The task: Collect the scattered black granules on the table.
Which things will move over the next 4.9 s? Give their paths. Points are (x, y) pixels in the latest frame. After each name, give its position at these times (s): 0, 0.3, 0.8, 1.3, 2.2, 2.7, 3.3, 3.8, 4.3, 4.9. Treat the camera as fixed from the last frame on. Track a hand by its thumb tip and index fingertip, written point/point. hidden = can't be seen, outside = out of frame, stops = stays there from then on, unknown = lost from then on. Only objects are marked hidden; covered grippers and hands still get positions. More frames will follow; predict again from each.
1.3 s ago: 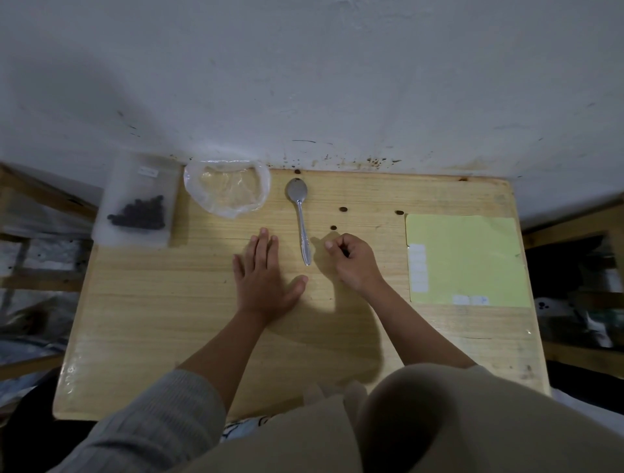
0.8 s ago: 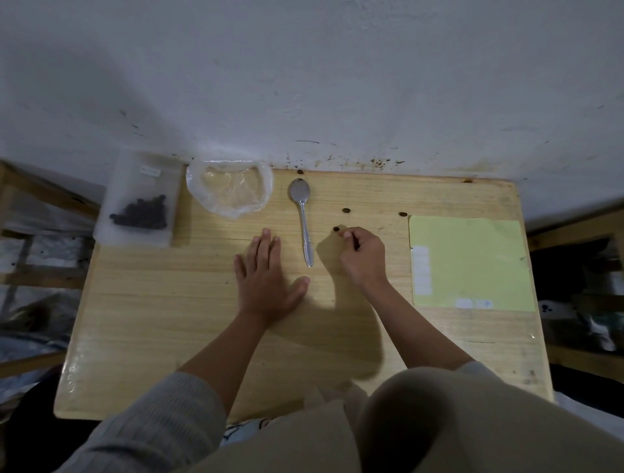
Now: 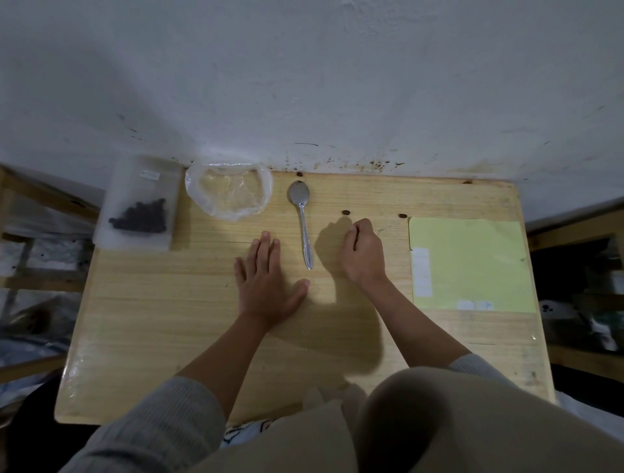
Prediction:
left hand: (307, 282)/(274, 244) (307, 281)/(275, 242) (306, 281)/(275, 243) (306, 282)/(275, 245) (307, 283)/(274, 243) (307, 282)/(274, 242) (307, 282)/(275, 246) (308, 281)/(276, 244) (307, 282)/(275, 242) (258, 268)/(233, 240)
right hand: (353, 226)/(350, 233) (346, 234)/(343, 240) (351, 231)/(339, 232) (352, 215)/(348, 214) (381, 240)/(374, 246) (402, 224)/(394, 241) (407, 217)/(399, 218) (403, 215)/(399, 223) (379, 220)/(381, 240) (314, 228)/(303, 235)

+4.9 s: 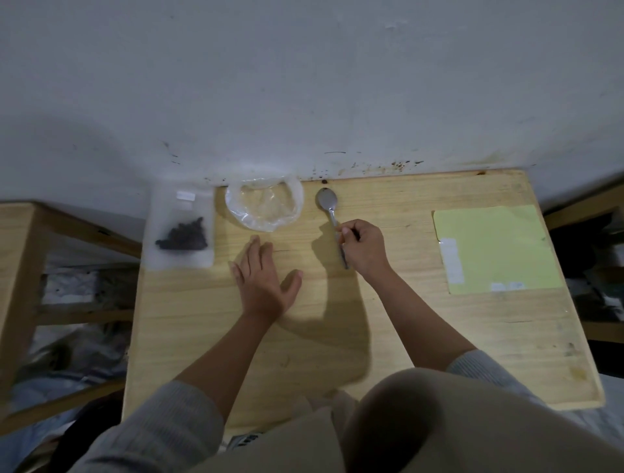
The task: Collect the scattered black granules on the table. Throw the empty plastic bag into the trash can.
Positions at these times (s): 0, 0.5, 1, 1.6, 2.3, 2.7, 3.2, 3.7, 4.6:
clear empty plastic bag: (264, 202) (264, 202) (264, 202) (264, 202) (264, 202) (261, 206) (290, 228) (517, 306) (511, 440)
left hand: (299, 274)/(270, 250) (292, 262)/(262, 238) (295, 261)/(262, 239) (292, 263)/(262, 236) (268, 235)/(247, 207) (246, 222)/(238, 211) (267, 247)/(261, 228) (486, 313)/(490, 293) (504, 436)/(499, 424)
right hand: (348, 230)/(339, 238) (327, 187)/(330, 187) (326, 181)/(322, 184) (327, 198)/(323, 210) (321, 240)/(307, 241) (327, 243)/(310, 247) (340, 266)/(330, 261) (588, 326)/(579, 367) outside

